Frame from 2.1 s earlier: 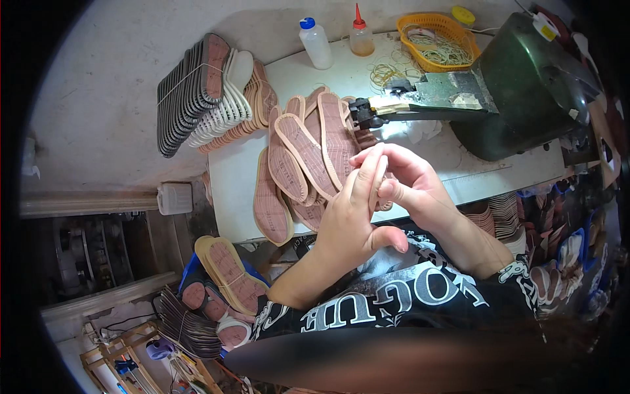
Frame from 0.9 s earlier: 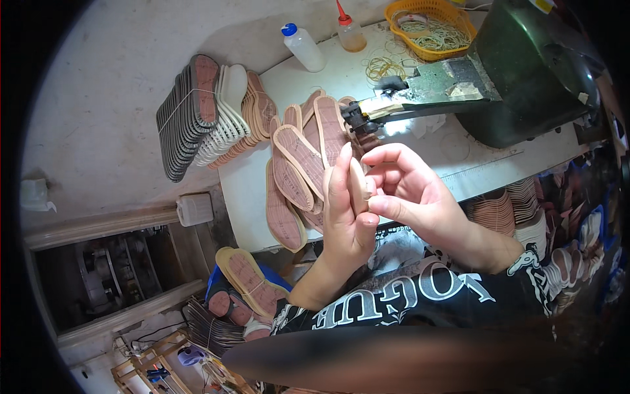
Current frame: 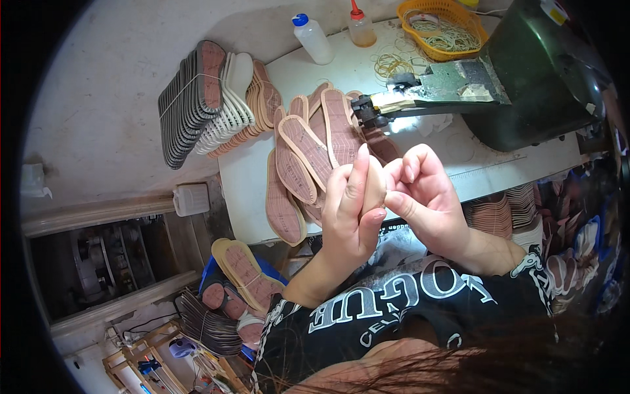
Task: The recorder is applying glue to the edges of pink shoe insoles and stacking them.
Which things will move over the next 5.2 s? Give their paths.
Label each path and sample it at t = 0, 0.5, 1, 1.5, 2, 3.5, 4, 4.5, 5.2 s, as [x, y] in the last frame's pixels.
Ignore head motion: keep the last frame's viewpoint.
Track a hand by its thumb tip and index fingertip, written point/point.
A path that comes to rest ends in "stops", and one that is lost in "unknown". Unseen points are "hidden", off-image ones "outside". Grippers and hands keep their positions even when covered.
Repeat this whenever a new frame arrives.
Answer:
pink insole with folded beige edge: [374, 187] [387, 210] [374, 238] [366, 243] [367, 240] [365, 175] [345, 123] [363, 91] [339, 115]
left hand: [387, 210]/[359, 151] [380, 200]/[400, 180] [383, 185]/[415, 201] [381, 180]/[410, 192] [384, 197]/[409, 205] [360, 190]/[361, 162] [349, 120]/[320, 98] [371, 81]/[348, 65] [332, 101]/[305, 114]
right hand: [389, 201]/[407, 178] [389, 201]/[375, 166] [419, 192]/[416, 182] [408, 177]/[415, 168] [401, 176]/[406, 168] [413, 182]/[408, 162] [387, 159]/[370, 173] [386, 120]/[365, 136] [388, 122]/[372, 143]

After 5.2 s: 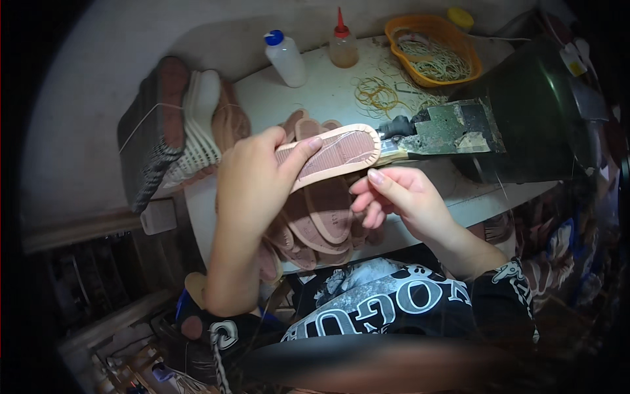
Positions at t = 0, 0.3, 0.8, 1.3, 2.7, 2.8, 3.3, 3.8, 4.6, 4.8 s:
pink insole with folded beige edge: [320, 158] [316, 220] [302, 216] [308, 205] stops
pink insole with wide yellowish edge: [268, 262] [268, 262] [249, 241] [249, 270] [349, 161] [360, 164] [375, 155] [369, 149] [349, 141] [344, 137]
left hand: [314, 144]/[282, 157] [293, 221]/[283, 228] [246, 239]/[243, 233] [265, 269]/[249, 248] [349, 121]/[337, 107] [354, 120]/[341, 107] [364, 105]/[349, 104] [363, 100]/[348, 98] [368, 151]/[361, 120] [368, 147]/[349, 120]
right hand: [377, 173]/[357, 192] [356, 253]/[347, 243] [315, 237]/[306, 202] [317, 278]/[303, 241] [375, 212]/[360, 207] [381, 209]/[365, 203] [397, 208]/[383, 196] [388, 216]/[373, 213] [383, 178]/[362, 177] [387, 176]/[363, 179]

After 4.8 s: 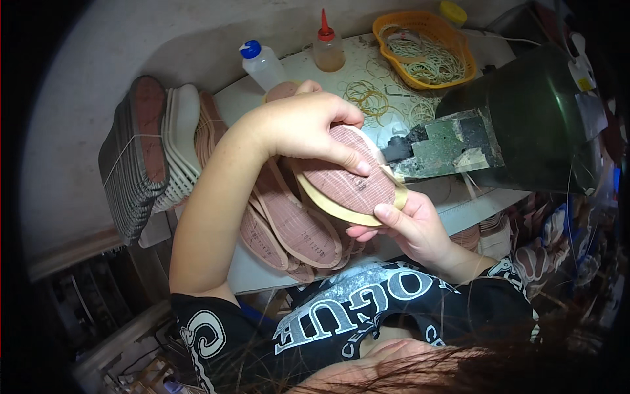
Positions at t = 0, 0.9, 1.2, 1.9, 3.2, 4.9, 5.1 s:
pink insole with wide yellowish edge: [335, 165] [323, 166] [317, 220] [335, 314] [325, 177] [370, 200] [370, 195]
left hand: [361, 169]/[339, 138] [344, 178]/[313, 150] [320, 242]/[289, 214] [333, 320]/[322, 295] [339, 168]/[326, 155] [356, 181]/[343, 199] [348, 162]/[335, 182]
right hand: [382, 201]/[357, 202] [379, 203]/[356, 217] [377, 233]/[365, 227] [397, 291]/[383, 287] [371, 195]/[346, 185] [399, 256]/[388, 249] [399, 271]/[390, 267]

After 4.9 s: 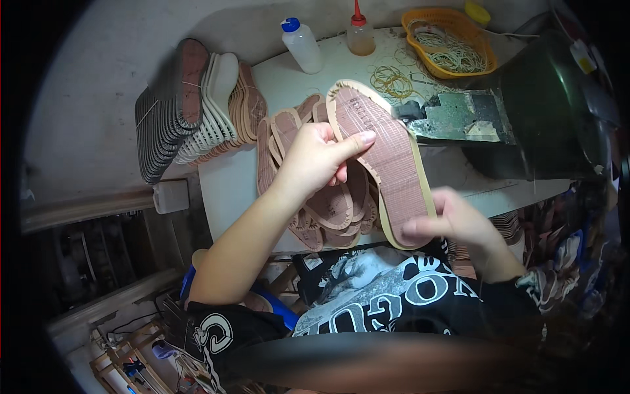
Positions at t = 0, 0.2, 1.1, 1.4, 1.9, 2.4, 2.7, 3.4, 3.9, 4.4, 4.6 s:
pink insole with wide yellowish edge: [387, 160] [388, 155] [365, 114] [354, 125] [352, 126] [357, 115] [349, 123] [330, 185] [363, 198] [404, 169] [400, 153]
left hand: [375, 138]/[361, 157] [370, 120]/[356, 140] [377, 114]/[373, 92] [364, 125]/[350, 107] [359, 130]/[351, 99] [369, 119]/[358, 109] [367, 121]/[345, 113] [373, 142]/[347, 154] [378, 137]/[363, 158] [383, 113]/[360, 147] [376, 95]/[354, 127]
right hand: [410, 219]/[400, 215] [409, 239]/[400, 238] [395, 141]/[372, 144] [396, 141]/[373, 148] [383, 162]/[363, 163] [394, 143]/[368, 142] [398, 137]/[371, 146] [398, 134]/[376, 141] [397, 134]/[379, 142] [430, 195]/[417, 197] [425, 167]/[409, 172]

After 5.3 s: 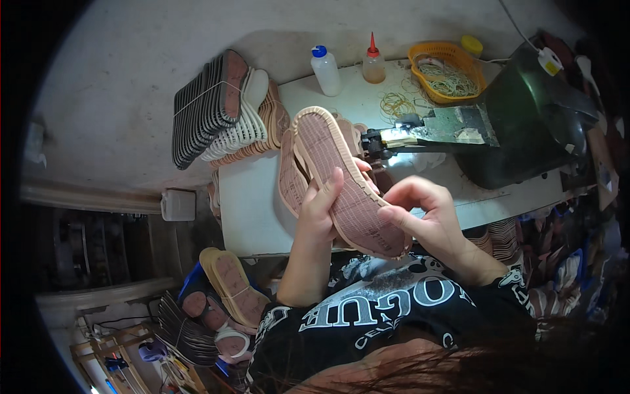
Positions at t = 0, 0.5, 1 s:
pink insole with wide yellowish edge: [349, 187] [333, 201] [339, 223]
left hand: [331, 168]/[360, 165] [282, 179]/[303, 165] [298, 188]/[321, 180]
right hand: [382, 216]/[385, 204] [398, 242]/[392, 193] [381, 265]/[371, 213]

